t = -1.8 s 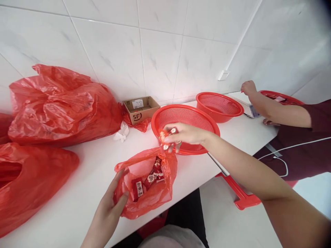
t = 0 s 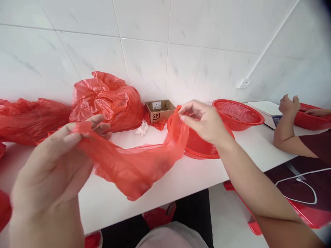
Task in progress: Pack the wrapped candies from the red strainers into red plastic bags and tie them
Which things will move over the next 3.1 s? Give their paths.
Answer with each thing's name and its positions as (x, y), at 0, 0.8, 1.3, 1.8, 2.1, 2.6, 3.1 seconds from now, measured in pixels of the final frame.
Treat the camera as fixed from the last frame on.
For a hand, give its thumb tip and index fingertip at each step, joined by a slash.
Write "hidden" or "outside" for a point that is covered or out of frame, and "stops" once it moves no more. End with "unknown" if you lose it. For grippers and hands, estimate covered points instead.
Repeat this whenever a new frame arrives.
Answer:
small red plastic bag: (136, 169) (138, 169) (140, 163) (146, 169) (151, 150) (158, 169) (146, 174)
left hand: (83, 125)/(91, 126) (141, 128)/(145, 134) (133, 146)/(144, 142) (128, 158)/(134, 152) (122, 167)/(134, 169) (154, 157)/(154, 162) (142, 153)/(145, 155)
right hand: (189, 111)/(190, 107) (144, 133)/(144, 128) (144, 138)/(136, 130) (160, 123)/(171, 132) (160, 117)/(168, 124) (128, 139)/(142, 134) (147, 149)/(149, 147)

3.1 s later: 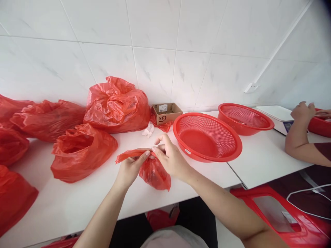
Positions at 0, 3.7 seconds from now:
left hand: (150, 152)/(152, 154) (150, 172)/(150, 166)
right hand: (155, 148)/(157, 147) (243, 126)/(251, 126)

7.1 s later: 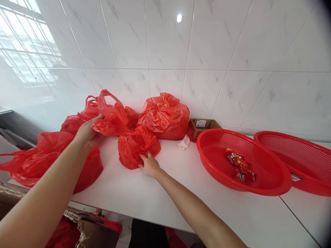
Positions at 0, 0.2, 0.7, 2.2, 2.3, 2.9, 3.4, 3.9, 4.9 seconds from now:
small red plastic bag: (111, 117) (129, 121) (183, 172) (182, 185) (186, 187) (208, 215) (208, 216) (205, 209) (205, 199)
open red bag of spare bags: (138, 147) (129, 143) stops
handful of wrapped candies: (245, 175) (245, 175) (245, 175) (245, 175) (245, 175) (243, 170) (241, 165) (210, 189) (214, 183)
left hand: (104, 114)/(110, 116) (119, 114)/(127, 116) (169, 158)/(173, 159) (152, 174)/(159, 166) (158, 178)/(166, 170) (176, 196)/(184, 182) (181, 192)/(184, 181) (185, 193)/(185, 176) (177, 184)/(170, 170)
right hand: (137, 166)/(137, 154) (141, 148)/(139, 142) (213, 177)/(209, 173) (213, 206)/(204, 182) (206, 198)/(199, 179) (234, 176)/(224, 159) (239, 171)/(242, 167) (206, 195)/(208, 187) (241, 172)/(234, 156)

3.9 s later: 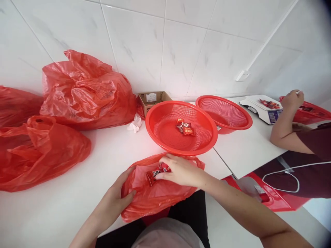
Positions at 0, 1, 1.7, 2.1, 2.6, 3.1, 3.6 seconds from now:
small red plastic bag: (158, 189) (156, 181) (156, 182) (159, 182) (154, 190) (157, 190) (158, 189)
handful of wrapped candies: (188, 130) (185, 128) (188, 126) (169, 146) (144, 192) stops
left hand: (135, 186)/(136, 165) (119, 186)/(112, 170) (119, 187)/(113, 170) (122, 184)/(118, 174) (115, 190)/(114, 182) (116, 199)/(114, 187) (118, 196)/(116, 186)
right hand: (156, 178)/(159, 166) (187, 138)/(182, 125) (190, 133)/(186, 128) (170, 155)/(164, 146) (152, 195)/(139, 171) (178, 132)/(176, 119) (179, 135)/(175, 126)

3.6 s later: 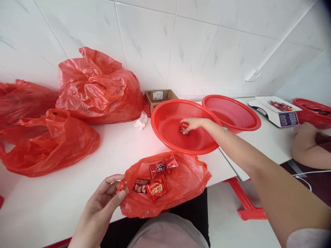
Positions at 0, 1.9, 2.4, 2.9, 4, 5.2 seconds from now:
small red plastic bag: (163, 184) (160, 191) (131, 202) (140, 208) (140, 179) (148, 166)
handful of wrapped candies: (184, 127) (148, 179) hidden hidden hidden hidden
left hand: (127, 187)/(123, 179) (116, 194)/(117, 190) unknown
right hand: (184, 134)/(180, 125) (200, 169)/(197, 167) (202, 111)/(203, 111) (110, 119)/(112, 118) (144, 140)/(143, 142) (135, 133)/(133, 130)

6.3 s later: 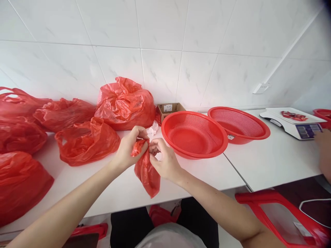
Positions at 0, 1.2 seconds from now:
small red plastic bag: (148, 171) (148, 164)
left hand: (148, 144)/(147, 137) (140, 144)/(141, 151)
right hand: (151, 154)/(151, 147) (158, 157)/(157, 154)

